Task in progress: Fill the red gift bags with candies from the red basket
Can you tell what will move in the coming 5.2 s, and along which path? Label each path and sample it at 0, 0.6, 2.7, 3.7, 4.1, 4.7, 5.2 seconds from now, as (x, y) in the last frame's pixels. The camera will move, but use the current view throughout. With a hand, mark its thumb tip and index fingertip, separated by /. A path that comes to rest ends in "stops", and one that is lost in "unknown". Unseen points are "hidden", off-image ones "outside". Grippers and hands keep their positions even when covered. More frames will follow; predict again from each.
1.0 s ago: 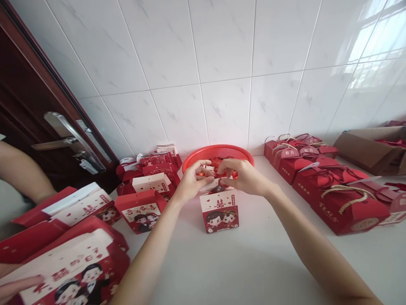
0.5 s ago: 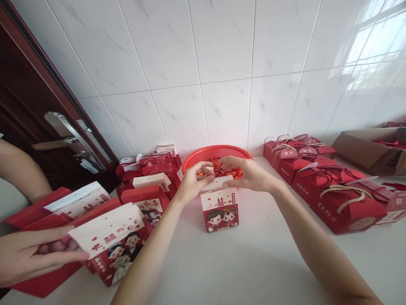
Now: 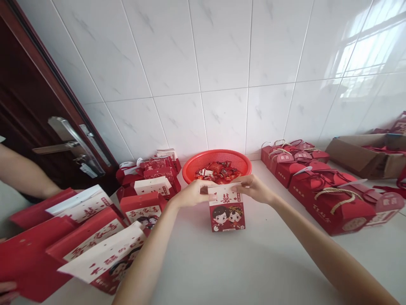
red and cream gift bag with cartoon couple in red: (226, 208) (226, 201) (340, 161) stops
red and cream gift bag with bride in white and groom: (109, 261) (109, 261) (109, 261) (198, 210) (237, 192) (223, 214) (223, 209)
left hand: (221, 198)/(223, 189) (218, 181)/(216, 180) (294, 291)/(298, 295) (289, 283)/(293, 279) (259, 218)/(267, 213) (220, 181)/(219, 173) (213, 178)/(216, 177)
right hand: (230, 188)/(227, 190) (235, 178)/(236, 183) unknown

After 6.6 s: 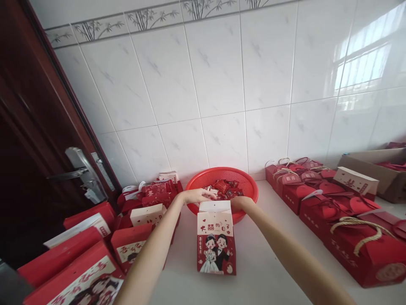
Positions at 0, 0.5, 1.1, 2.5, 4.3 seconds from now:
handful of red wrapped candies: hidden hidden hidden (230, 190) (240, 182)
left hand: (215, 205)/(216, 201) (212, 221)/(216, 206) (215, 212)/(218, 213) (222, 199)/(220, 179) (232, 202)/(233, 200)
right hand: (224, 206)/(224, 203) (229, 214)/(228, 209) (229, 212)/(228, 209) (223, 185)/(227, 185) (240, 169)/(241, 172)

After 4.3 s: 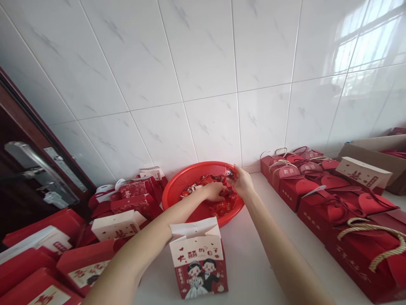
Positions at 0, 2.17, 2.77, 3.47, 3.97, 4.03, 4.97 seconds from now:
red and cream gift bag with bride in white and groom: (199, 262) (199, 262) (199, 262) (199, 262) (199, 262) (199, 262) (199, 277)
handful of red wrapped candies: (231, 178) (225, 172) (210, 170) (197, 182) (200, 182) (202, 182) (208, 222)
white-label wrapped candy: hidden hidden (192, 175) (180, 189) (181, 196) (184, 195) (190, 236)
right hand: (232, 163)/(233, 166) (220, 170)/(221, 171) (210, 169)/(211, 170) (194, 186)/(200, 184) (193, 188)/(202, 184) (197, 187)/(205, 182) (200, 226)/(193, 222)

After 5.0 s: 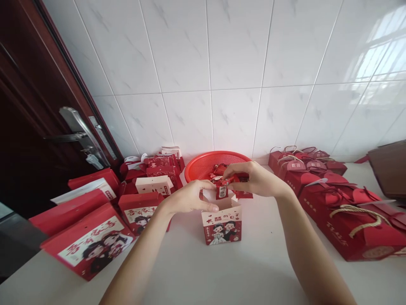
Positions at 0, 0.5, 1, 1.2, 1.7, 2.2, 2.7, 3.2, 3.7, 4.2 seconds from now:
red and cream gift bag with bride in white and groom: (222, 223) (223, 222) (224, 219) (224, 219) (224, 219) (224, 219) (224, 219) (224, 219) (224, 217) (227, 213)
handful of red wrapped candies: (236, 184) (232, 182) (231, 175) (230, 176) (237, 165) (238, 174) (239, 181) (251, 171) (249, 172) (245, 175)
orange and red wrapped candy: hidden hidden hidden hidden (217, 171) (215, 170) (217, 173) (230, 164) (229, 169) (227, 181)
left hand: (220, 211)/(224, 196) (221, 206)/(224, 193) (229, 188)/(231, 177) (226, 180)/(226, 175) (221, 175)/(220, 167) (219, 173)/(217, 167) (221, 178)/(215, 170) (221, 187)/(220, 191) (219, 197)/(221, 193) (218, 201)/(222, 189)
right hand: (230, 186)/(224, 183) (221, 181)/(219, 178) (224, 173)/(222, 168) (219, 174)/(220, 169) (234, 154)/(237, 160) (226, 156)/(234, 167) (221, 166)/(227, 174) (234, 157)/(239, 165) (233, 162)/(237, 169) (232, 173)/(233, 179)

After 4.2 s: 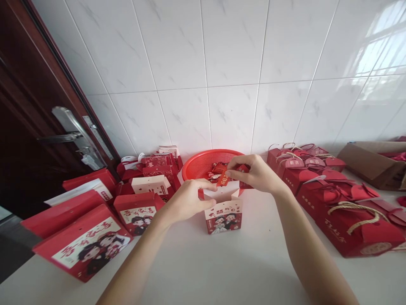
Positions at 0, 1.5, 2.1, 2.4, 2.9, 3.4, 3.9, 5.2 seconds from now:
handful of red wrapped candies: (242, 174) hidden hidden hidden (237, 178) (239, 181) (241, 183) (242, 184)
left hand: (214, 200)/(219, 188) (225, 187)/(229, 185) (224, 182)/(224, 179) (222, 181)/(221, 179) (218, 178)/(217, 174) (218, 181)/(218, 178) (219, 180)/(218, 187) (215, 177)/(219, 177)
right hand: (228, 172)/(229, 177) (209, 167)/(224, 179) (209, 166)/(222, 181) (214, 162)/(224, 179) (217, 168)/(221, 174) (217, 172)/(220, 177) (219, 172)/(222, 177) (220, 180)/(225, 180)

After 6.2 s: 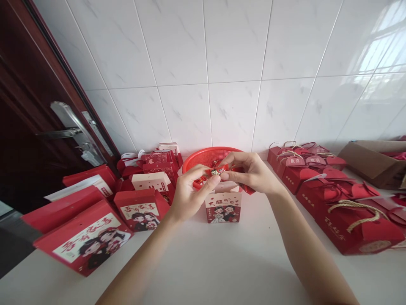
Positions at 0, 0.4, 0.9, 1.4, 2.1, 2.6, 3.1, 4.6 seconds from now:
handful of red wrapped candies: (243, 182) (243, 183) (244, 184) (244, 182) (242, 184) (221, 169) (220, 166) (221, 187)
small red and gold wrapped candy: (216, 172) (215, 171) (217, 173) (217, 176) (222, 183) hidden hidden hidden
left hand: (218, 177)/(219, 180) (218, 175)/(213, 188) (216, 172)/(218, 188) (218, 182)/(219, 186) (222, 193)/(222, 189) (221, 193)/(220, 190) (212, 168)/(215, 181) (219, 194)/(220, 181)
right hand: (220, 176)/(221, 173) (221, 174)/(226, 179) (221, 174)/(231, 183) (222, 176)/(227, 179) (231, 182)/(233, 186) (228, 172)/(221, 159) (225, 173)/(226, 166) (233, 185)/(224, 193)

